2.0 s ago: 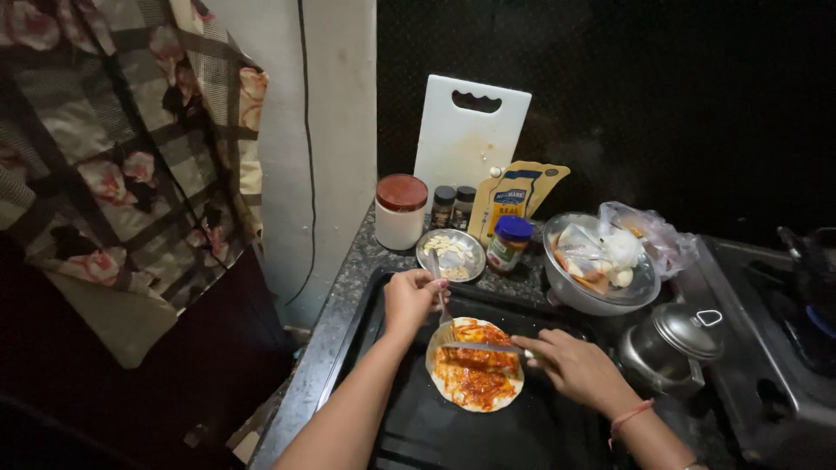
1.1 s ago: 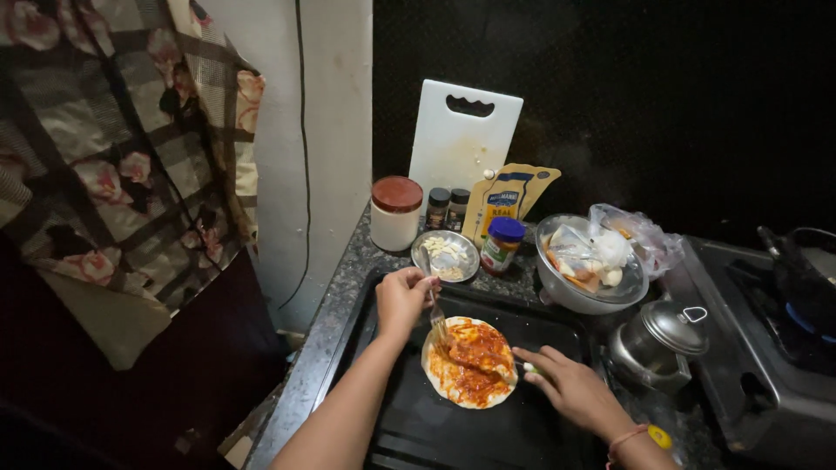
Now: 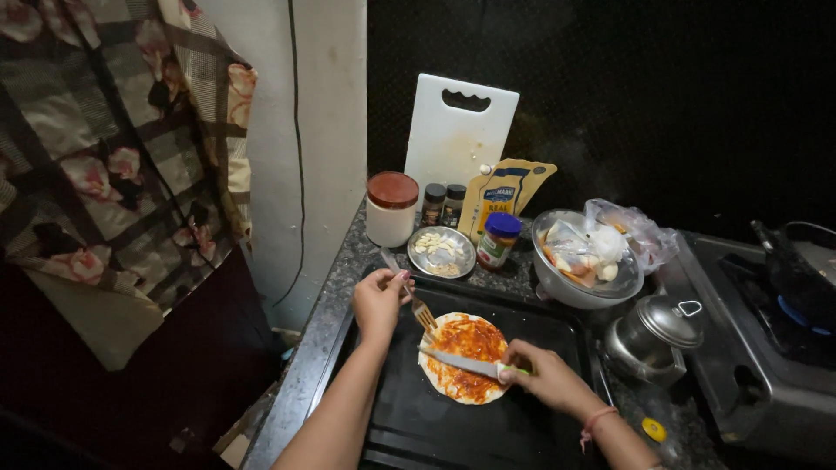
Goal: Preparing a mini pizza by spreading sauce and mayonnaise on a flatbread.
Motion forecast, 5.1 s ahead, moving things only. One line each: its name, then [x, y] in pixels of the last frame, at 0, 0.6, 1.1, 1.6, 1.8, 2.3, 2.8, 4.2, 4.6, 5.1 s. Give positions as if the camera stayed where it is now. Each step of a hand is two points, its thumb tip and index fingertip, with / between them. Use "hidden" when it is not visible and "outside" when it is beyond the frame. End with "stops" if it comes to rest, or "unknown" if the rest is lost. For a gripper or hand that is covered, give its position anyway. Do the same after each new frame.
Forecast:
metal fork: [409, 292] [404, 293] [410, 292] [397, 301] [393, 307] [388, 307] [392, 305] stops
green-handled knife: [486, 369] [510, 343] [501, 371] [482, 377] [498, 359] [489, 378] [489, 399] [511, 427] [534, 404] [547, 405]
left hand: [404, 273]/[406, 274] [399, 272]/[402, 277] [403, 273]/[406, 277] [391, 280]/[393, 284] [384, 286]/[385, 289] [380, 287]/[380, 290] [384, 286]/[385, 290] stops
right hand: [500, 374]/[507, 367] [528, 354]/[535, 352] [530, 409]/[519, 378] [509, 414]/[500, 382] [511, 389]/[511, 365] [514, 416]/[500, 376] [523, 438]/[506, 405] [548, 460]/[529, 427] [565, 438]/[552, 407] [573, 443]/[561, 416]

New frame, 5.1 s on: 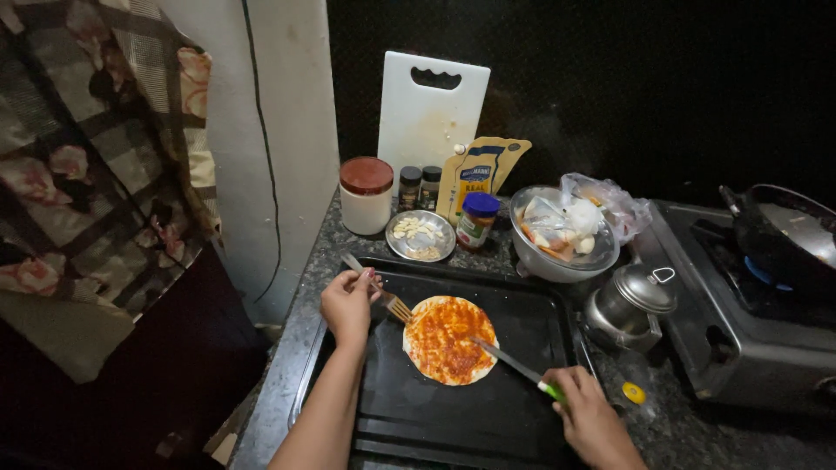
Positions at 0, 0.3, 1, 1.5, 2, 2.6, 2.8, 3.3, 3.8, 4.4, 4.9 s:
metal fork: [378, 287] [394, 287] [425, 299] [434, 306] [433, 319] [428, 332] [426, 330] [429, 333] [424, 331] [404, 309] [381, 293]
green-handled knife: [528, 373] [532, 376] [531, 390] [547, 388] [538, 416] [536, 416] [556, 398] [548, 404] [533, 407] [496, 377] [463, 346]
left hand: [369, 270]/[370, 274] [387, 266]/[387, 272] [422, 280]/[421, 284] [430, 288]/[427, 292] [429, 301]/[424, 304] [421, 310]/[418, 317] [419, 312]/[417, 316] [421, 315]/[419, 321] [417, 312]/[415, 319] [393, 288]/[392, 293] [371, 274]/[371, 277]
right hand: [553, 406]/[542, 382] [553, 405]/[546, 378] [558, 417]/[547, 388] [572, 420]/[567, 395] [570, 449]/[559, 420] [571, 449]/[559, 421] [583, 432]/[576, 406] [580, 434]/[568, 410] [570, 440]/[556, 413] [528, 402]/[508, 372] [492, 366]/[477, 343]

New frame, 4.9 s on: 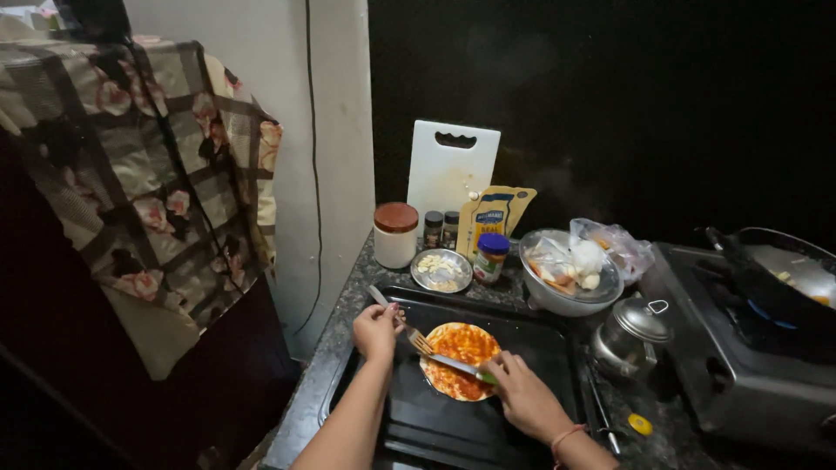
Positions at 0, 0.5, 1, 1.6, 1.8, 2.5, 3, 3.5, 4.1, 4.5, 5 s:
metal fork: [402, 322] [397, 326] [397, 328] [395, 328] [396, 327] [395, 326] [399, 325] [398, 318] [442, 321] [441, 296] [481, 304]
green-handled knife: [470, 371] [485, 348] [476, 358] [478, 363] [488, 361] [488, 380] [501, 362] [476, 384] [501, 347] [525, 355] [506, 347]
left hand: [394, 304]/[394, 308] [389, 306]/[390, 312] [389, 309]/[389, 313] [386, 308]/[387, 313] [386, 309]/[387, 313] [388, 306]/[388, 310] [391, 306]/[391, 311] [391, 301]/[392, 304] [441, 299]/[441, 303] [441, 280]/[440, 286] [486, 298]/[486, 301]
right hand: [497, 391]/[483, 369] [509, 369]/[501, 349] [505, 379]/[489, 357] [506, 386]/[494, 363] [508, 380]/[498, 361] [519, 404]/[501, 375] [519, 386]/[513, 366] [501, 408]/[485, 381] [534, 372]/[512, 345] [547, 370]/[538, 359] [526, 356]/[521, 345]

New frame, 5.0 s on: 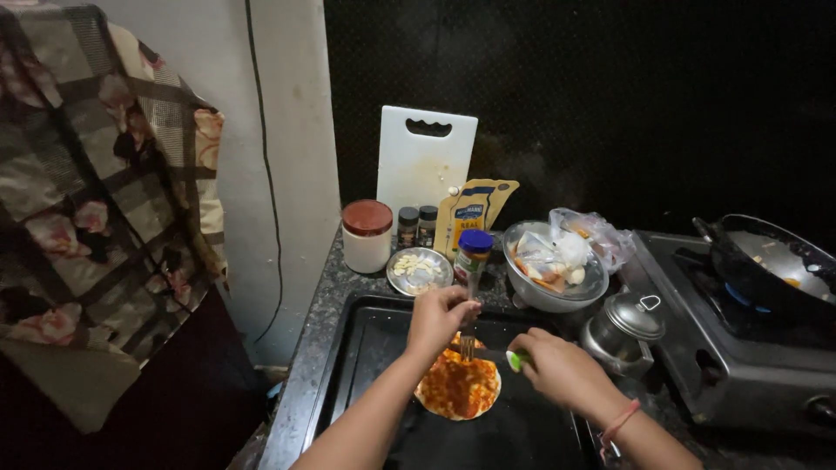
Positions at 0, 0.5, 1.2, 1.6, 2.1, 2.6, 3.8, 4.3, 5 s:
metal fork: [470, 311] [458, 311] [452, 308] [459, 306] [416, 287] [401, 287] [396, 274] [402, 282] [683, 146]
green-handled knife: [500, 356] [522, 357] [505, 366] [515, 346] [494, 344] [480, 364] [489, 362] stops
left hand: [475, 305]/[475, 307] [464, 296]/[462, 300] [460, 284]/[452, 285] [464, 284]/[458, 282] [413, 261]/[409, 267] [394, 263]/[393, 271] [386, 278]/[375, 270] [378, 282]/[375, 274] [620, 154]/[613, 149]
right hand: [523, 366]/[516, 352] [552, 367]/[538, 345] [527, 369]/[522, 355] [535, 346]/[532, 337] [520, 369]/[510, 344] [504, 389]/[490, 361] [523, 364]/[511, 352] [513, 329]/[507, 315] [711, 143]/[697, 139]

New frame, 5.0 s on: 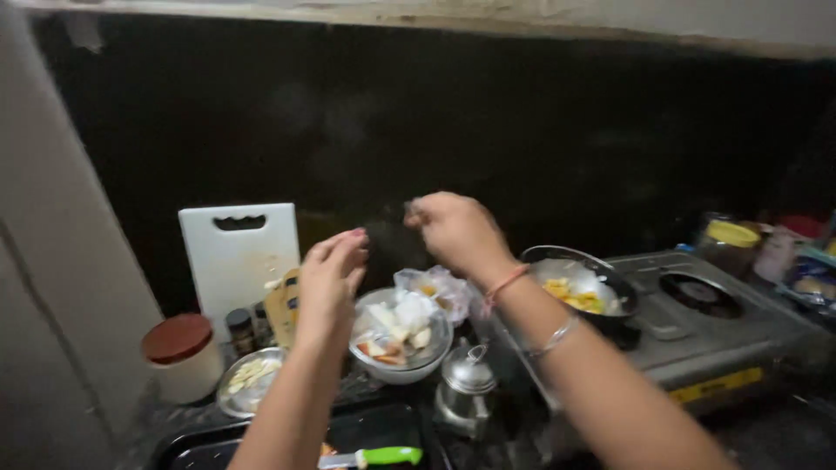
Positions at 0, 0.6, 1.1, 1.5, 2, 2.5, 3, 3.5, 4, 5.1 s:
metal fork: [400, 225] [601, 267] [620, 260] [587, 258] [607, 258] [625, 258] [617, 280] [621, 263] [621, 278] [616, 265]
left hand: [352, 240]/[354, 233] [523, 217]/[531, 231] [503, 232]/[512, 239] [503, 237]/[511, 244] [498, 238]/[508, 245] [489, 240]/[500, 247] [493, 244]/[506, 250] [481, 247]/[492, 252] [477, 249]/[488, 255] [462, 256]/[476, 262]
right hand: [419, 219]/[411, 216] [612, 254]/[616, 259] [630, 239]/[620, 246] [597, 243]/[590, 253] [602, 256]/[600, 258] [638, 234]/[632, 241] [620, 264]/[618, 269] [634, 245]/[628, 252] [627, 260]/[622, 270] [629, 251]/[623, 256]

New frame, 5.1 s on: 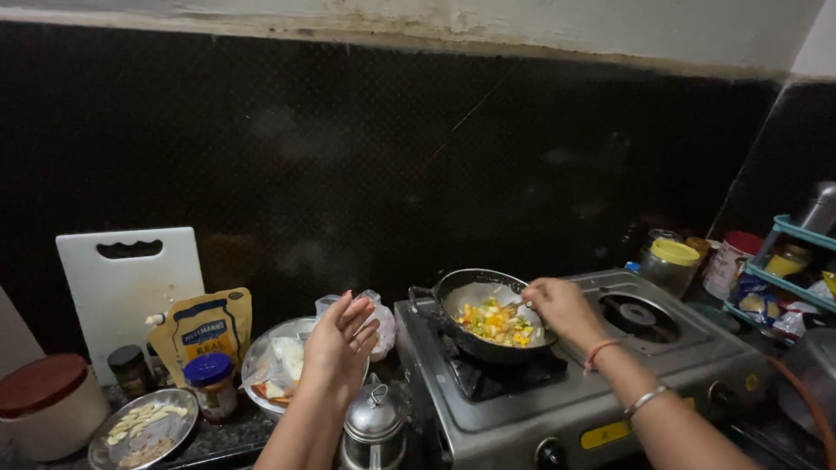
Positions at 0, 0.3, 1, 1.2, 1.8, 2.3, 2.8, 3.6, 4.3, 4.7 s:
metal fork: [520, 302] [500, 313] [525, 322] [550, 299] [517, 303] [511, 330] [244, 377] outside stops
yellow mayonnaise pouch: [205, 338] [205, 338] [205, 338] [205, 338] [205, 338] [205, 338] [205, 338] [205, 338] [165, 327] [110, 320]
left hand: [343, 298]/[367, 302] [347, 299]/[371, 305] [342, 304]/[366, 309] [342, 304]/[367, 310] [325, 314]/[350, 317] [260, 331]/[291, 333] [105, 379]/[148, 375] [116, 374]/[129, 367] [106, 309]/[114, 307] outside/[15, 277]
right hand: [534, 287]/[531, 291] [508, 298]/[501, 304] [531, 305]/[524, 314] [555, 286]/[550, 292] [521, 290]/[520, 295] [521, 319]/[529, 319] [301, 352]/[293, 360] [162, 397]/[175, 388] [189, 275]/[187, 270] [83, 368]/[113, 324]

